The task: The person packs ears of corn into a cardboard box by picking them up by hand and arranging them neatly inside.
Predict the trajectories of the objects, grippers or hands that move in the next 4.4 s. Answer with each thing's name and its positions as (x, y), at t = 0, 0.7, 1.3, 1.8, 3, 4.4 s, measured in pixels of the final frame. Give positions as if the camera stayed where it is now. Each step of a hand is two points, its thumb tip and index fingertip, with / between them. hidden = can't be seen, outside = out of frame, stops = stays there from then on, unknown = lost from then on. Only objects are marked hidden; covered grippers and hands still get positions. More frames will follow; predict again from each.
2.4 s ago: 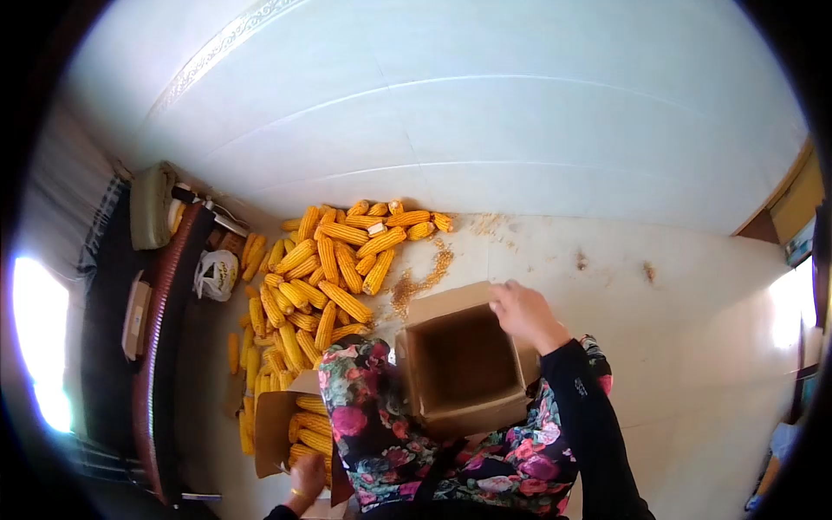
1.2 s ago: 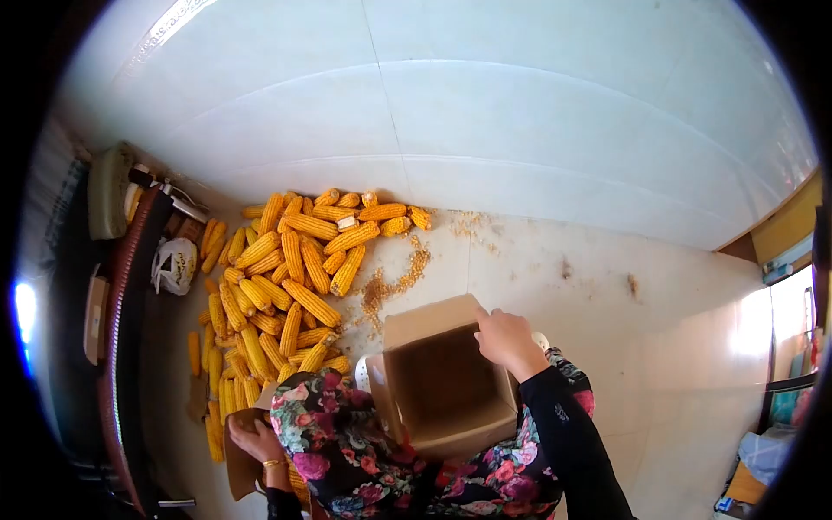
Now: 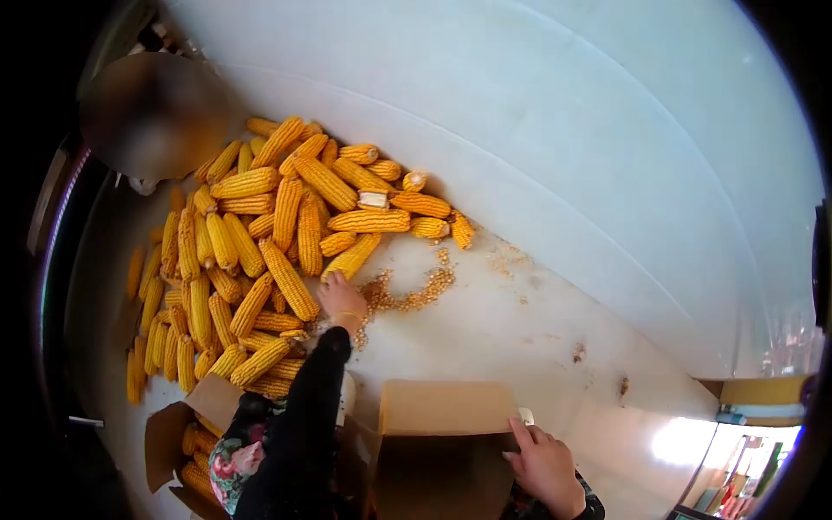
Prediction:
ear of corn: (352, 257) (382, 292) (470, 434) outside (384, 419) hidden
ear of corn: hidden hidden hidden hidden (198, 469) (434, 451)
left hand: (360, 293)/(342, 274) (372, 318)/(360, 295) (465, 510)/(447, 458) (232, 516)/(212, 502) (223, 460)/(204, 453) (447, 496)/(430, 468)
right hand: (507, 457)/(517, 421) (499, 458)/(507, 424) (494, 515)/(489, 460) outside (384, 427)/(386, 424) outside/(425, 493)

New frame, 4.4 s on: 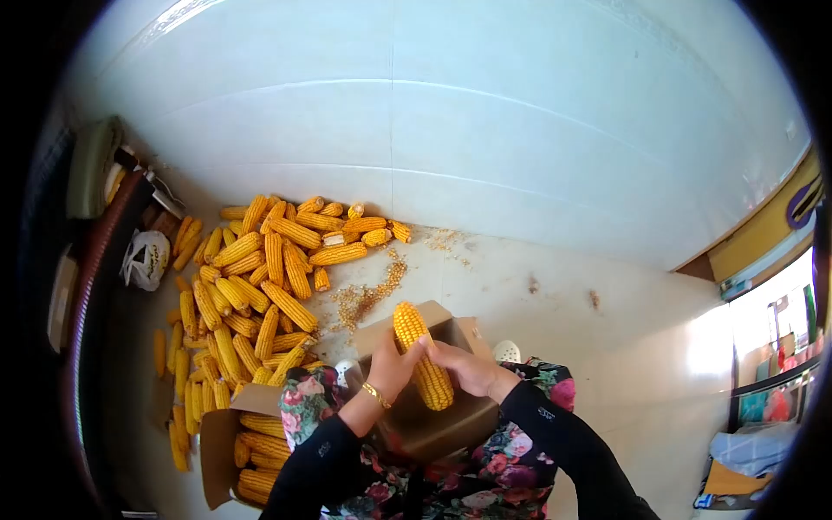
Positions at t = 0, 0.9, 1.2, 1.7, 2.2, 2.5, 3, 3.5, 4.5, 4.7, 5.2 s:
open cardboard box: (426, 387) (426, 385) (426, 385) (428, 383) (428, 383) (428, 383) (428, 383) (428, 383) (429, 338) (436, 337) (435, 328)
ear of corn: (424, 355) (424, 396) (423, 347) stops
ear of corn: hidden hidden hidden hidden (266, 462) (265, 463) (244, 461) (442, 364) (461, 341) (443, 342) (432, 352)
left hand: (422, 336)/(408, 332) (410, 330)/(401, 312) (413, 328)/(405, 314) (238, 404)/(234, 396) (293, 464)/(287, 468) (282, 449)/(286, 453) (236, 464)/(253, 460) (439, 412)/(413, 383) (395, 357)/(387, 355) (399, 358)/(379, 347) (399, 317)/(382, 296)
right hand: (429, 350)/(411, 349) (417, 400)/(415, 399) (436, 351)/(429, 355) (484, 325)/(474, 324) (466, 330)/(458, 333) (473, 328)/(466, 330) (473, 329)/(464, 331) (454, 369)/(438, 353) (471, 319)/(469, 319) (448, 322)/(447, 322) (440, 342)/(442, 345)

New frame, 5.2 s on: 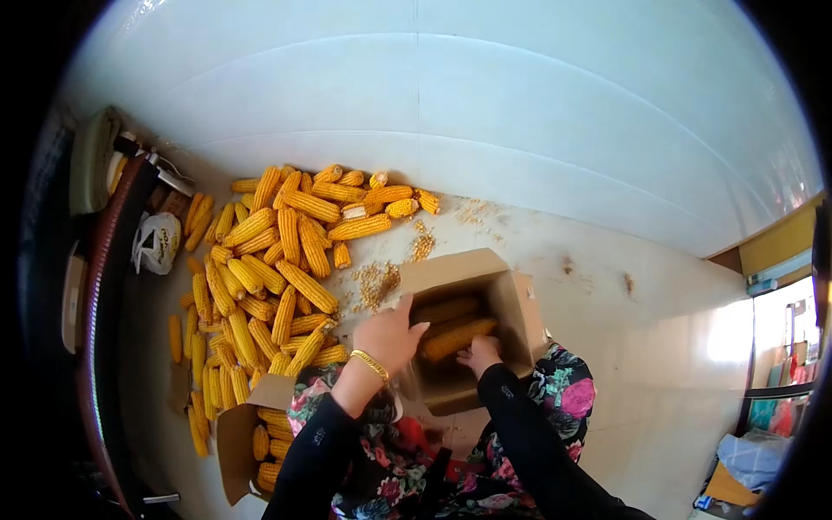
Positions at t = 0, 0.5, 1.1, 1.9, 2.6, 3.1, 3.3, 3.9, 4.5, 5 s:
ear of corn: (458, 339) (461, 362) stops
ear of corn: hidden hidden (293, 480) (282, 471) (270, 451) (386, 357) (446, 329) (466, 347) stops
left hand: (425, 324)/(406, 297) (429, 324)/(412, 300) (267, 455)/(246, 449) (297, 462)/(285, 458) (281, 452)/(262, 449) (368, 347)/(385, 342) (462, 312)/(456, 308) (483, 339)/(467, 302) (476, 346)/(464, 323) (258, 419)/(235, 408)
right hand: (468, 332)/(469, 333) (461, 321)/(460, 322) (528, 312)/(526, 307) (533, 307)/(528, 305) (533, 312)/(528, 310) (499, 324)/(494, 328) (475, 344)/(462, 335) (524, 300)/(521, 298) (512, 310)/(509, 307) (526, 309)/(523, 308)

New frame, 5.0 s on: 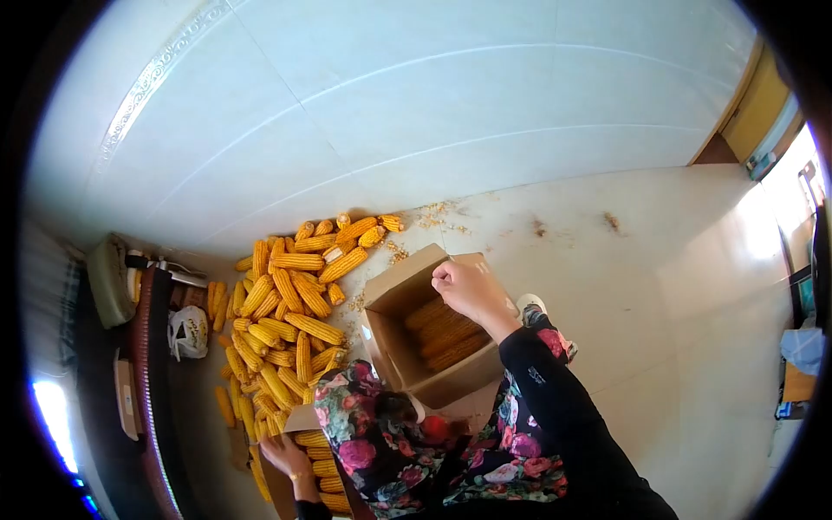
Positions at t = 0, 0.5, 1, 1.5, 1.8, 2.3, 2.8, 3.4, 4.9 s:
ear of corn: (335, 502) (330, 500) (329, 499) (266, 445) (377, 335) (429, 307) (429, 323) stops
left hand: (282, 435)/(263, 429) (348, 489)/(334, 492) (337, 477)/(337, 480) (264, 447)/(272, 439) (382, 351)/(381, 331) (414, 334)/(413, 322) (416, 333)/(402, 317) (415, 333)/(405, 318) (343, 460)/(343, 455)
right hand: (437, 280)/(440, 280) (434, 292)/(439, 292) (438, 293)/(442, 291) (430, 295)/(435, 292) (427, 274)/(419, 280) (439, 265)/(449, 265) (444, 290)/(458, 278) (445, 302)/(458, 297) (441, 310)/(451, 304)

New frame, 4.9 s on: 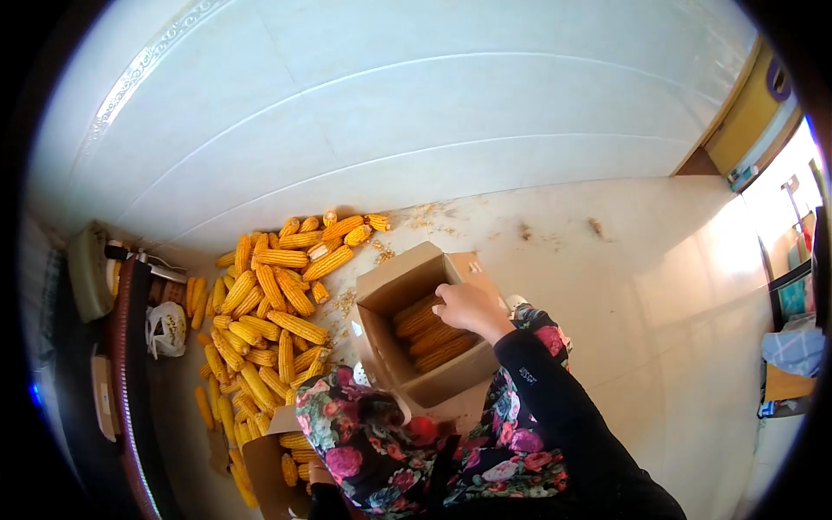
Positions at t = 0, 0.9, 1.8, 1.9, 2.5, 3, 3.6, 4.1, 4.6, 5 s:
ear of corn: (312, 472) (316, 472) (300, 463) (271, 457) (429, 330) (442, 350) stops
left hand: (329, 464)/(329, 458) (325, 469)/(325, 463) (302, 458)/(302, 459) (254, 446)/(264, 444) (427, 357)/(411, 321) (420, 330)/(403, 300) (406, 336)/(395, 315) (267, 464)/(259, 464) (346, 490)/(341, 482) (349, 492)/(348, 487)
right hand: (438, 306)/(448, 301) (434, 313)/(437, 297) (437, 313)/(443, 303) (436, 315)/(440, 303) (434, 283)/(434, 291) (440, 296)/(449, 285) (432, 305)/(441, 300) (433, 305)/(443, 300) (437, 313)/(445, 306) (434, 318)/(440, 307)

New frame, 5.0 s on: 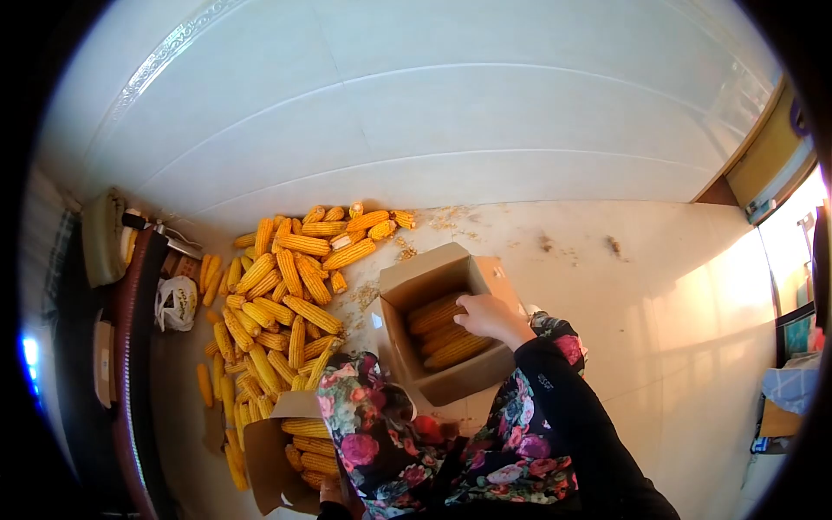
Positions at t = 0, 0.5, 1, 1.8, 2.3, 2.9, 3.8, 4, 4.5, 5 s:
ear of corn: (322, 481) (306, 467) (405, 291) (430, 322) (445, 323) stops
ear of corn: hidden hidden hidden hidden hidden hidden (319, 464) (308, 451) (357, 297) (454, 343)
left hand: (346, 483)/(345, 478) (285, 459)/(299, 451) (390, 318)/(398, 307) (402, 301)/(403, 294) (410, 305)/(408, 300) (270, 362)/(254, 351) (340, 462)/(342, 457) (294, 443)/(300, 441) (352, 326)/(360, 327) (449, 359)/(436, 366)
right hand: (457, 317)/(463, 308) (458, 317)/(462, 307) (459, 282)/(461, 283) (469, 328)/(443, 301) (465, 326)/(462, 309) (466, 320)/(468, 305) (465, 327)/(467, 315) (465, 327)/(467, 317) (462, 299)/(468, 292) (479, 281)/(484, 275)

